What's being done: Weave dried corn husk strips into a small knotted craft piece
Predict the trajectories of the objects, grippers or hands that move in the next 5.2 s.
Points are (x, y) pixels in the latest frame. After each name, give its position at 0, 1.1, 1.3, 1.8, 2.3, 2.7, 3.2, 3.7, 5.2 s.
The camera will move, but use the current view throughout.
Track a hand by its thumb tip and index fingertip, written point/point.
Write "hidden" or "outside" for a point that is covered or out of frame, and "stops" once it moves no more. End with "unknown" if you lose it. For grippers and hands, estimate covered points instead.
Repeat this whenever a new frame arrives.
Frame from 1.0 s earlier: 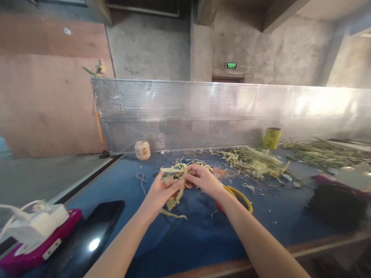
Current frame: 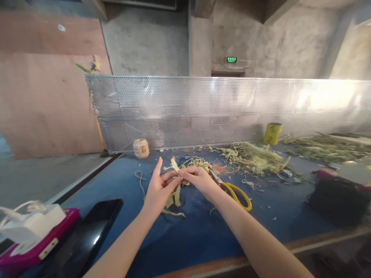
left hand: (180, 177)/(160, 159) (187, 183)/(173, 163) (186, 184)/(171, 162) (178, 178)/(163, 161) (176, 174)/(162, 161) (173, 174)/(159, 159) (173, 173)/(162, 157) (171, 172)/(155, 159) (175, 177)/(155, 161)
right hand: (178, 172)/(175, 176) (184, 170)/(186, 171) (183, 167)/(187, 173) (181, 181)/(183, 185) (179, 186)/(178, 180) (176, 187)/(170, 173) (172, 179)/(175, 182) (172, 177)/(181, 183) (180, 177)/(178, 176)

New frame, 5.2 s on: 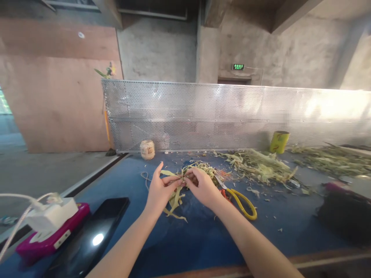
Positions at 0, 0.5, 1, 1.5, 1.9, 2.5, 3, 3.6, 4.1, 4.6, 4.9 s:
left hand: (183, 179)/(163, 163) (180, 178)/(162, 163) (182, 178)/(162, 160) (183, 180)/(164, 161) (182, 180)/(162, 160) (179, 182)/(163, 159) (189, 188)/(177, 164) (183, 183)/(173, 168) (185, 186)/(183, 170) (184, 185)/(184, 188) (181, 184)/(181, 191)
right hand: (187, 179)/(185, 178) (184, 186)/(180, 186) (186, 176)/(188, 177) (184, 177)/(186, 179) (184, 180)/(185, 186) (182, 187)/(184, 195) (191, 179)/(189, 181) (192, 189)/(180, 177) (184, 187)/(187, 186) (186, 186)/(185, 186) (187, 186)/(189, 188)

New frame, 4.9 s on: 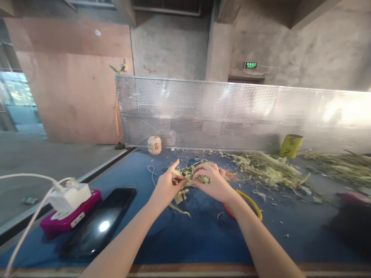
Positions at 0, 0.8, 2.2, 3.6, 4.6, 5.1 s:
left hand: (187, 180)/(186, 186) (188, 176)/(181, 162) (194, 182)/(197, 181) (192, 175)/(191, 166) (189, 176)/(179, 160) (190, 178)/(178, 159)
right hand: (192, 182)/(194, 185) (195, 177)/(193, 180) (194, 182)/(183, 176) (189, 182)/(193, 169) (190, 175)/(187, 169) (191, 175)/(192, 175)

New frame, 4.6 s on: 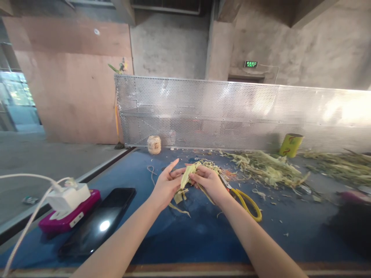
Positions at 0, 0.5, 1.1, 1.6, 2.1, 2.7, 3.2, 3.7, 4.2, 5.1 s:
left hand: (188, 176)/(178, 159) (190, 177)/(177, 158) (194, 184)/(183, 160) (193, 182)/(186, 162) (182, 172)/(180, 159) (190, 177)/(175, 161) (187, 176)/(168, 157) (191, 176)/(181, 163) (195, 183)/(188, 165) (189, 177)/(172, 158)
right hand: (189, 174)/(186, 169) (190, 175)/(191, 174) (195, 169)/(195, 171) (191, 173)/(193, 178) (192, 174)/(191, 182) (194, 170)/(196, 174) (191, 171)/(187, 182) (191, 172)/(185, 169) (195, 169)/(188, 168) (194, 174)/(189, 171)

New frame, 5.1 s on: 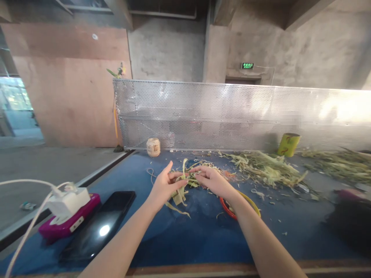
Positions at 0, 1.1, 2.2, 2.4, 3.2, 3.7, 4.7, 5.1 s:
left hand: (188, 179)/(171, 161) (190, 186)/(165, 158) (181, 182)/(178, 158) (186, 181)/(173, 157) (186, 181)/(166, 156) (190, 178)/(175, 162) (185, 175)/(164, 160) (189, 180)/(167, 157)
right hand: (193, 176)/(188, 173) (186, 183)/(187, 184) (187, 180)/(190, 178) (188, 178)/(191, 178) (190, 174)/(193, 181) (190, 175)/(190, 180) (189, 180)/(192, 184) (189, 178)/(186, 178)

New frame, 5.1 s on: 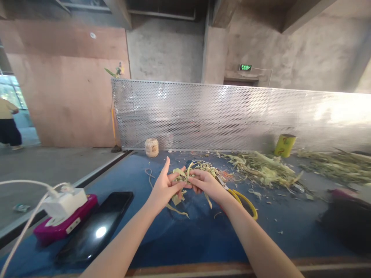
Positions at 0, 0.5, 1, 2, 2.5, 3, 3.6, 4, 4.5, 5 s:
left hand: (187, 181)/(165, 157) (189, 184)/(163, 155) (188, 182)/(156, 157) (190, 184)/(161, 157) (191, 181)/(164, 161) (189, 179)/(166, 159) (188, 181)/(172, 161) (189, 179)/(170, 163) (179, 173)/(172, 165) (181, 174)/(169, 162)
right hand: (188, 178)/(185, 178) (186, 184)/(186, 186) (187, 174)/(189, 183) (190, 171)/(187, 177) (190, 172)/(184, 173) (187, 176)/(186, 166) (188, 176)/(187, 169) (192, 173)/(193, 162) (188, 184)/(180, 182) (188, 181)/(185, 181)

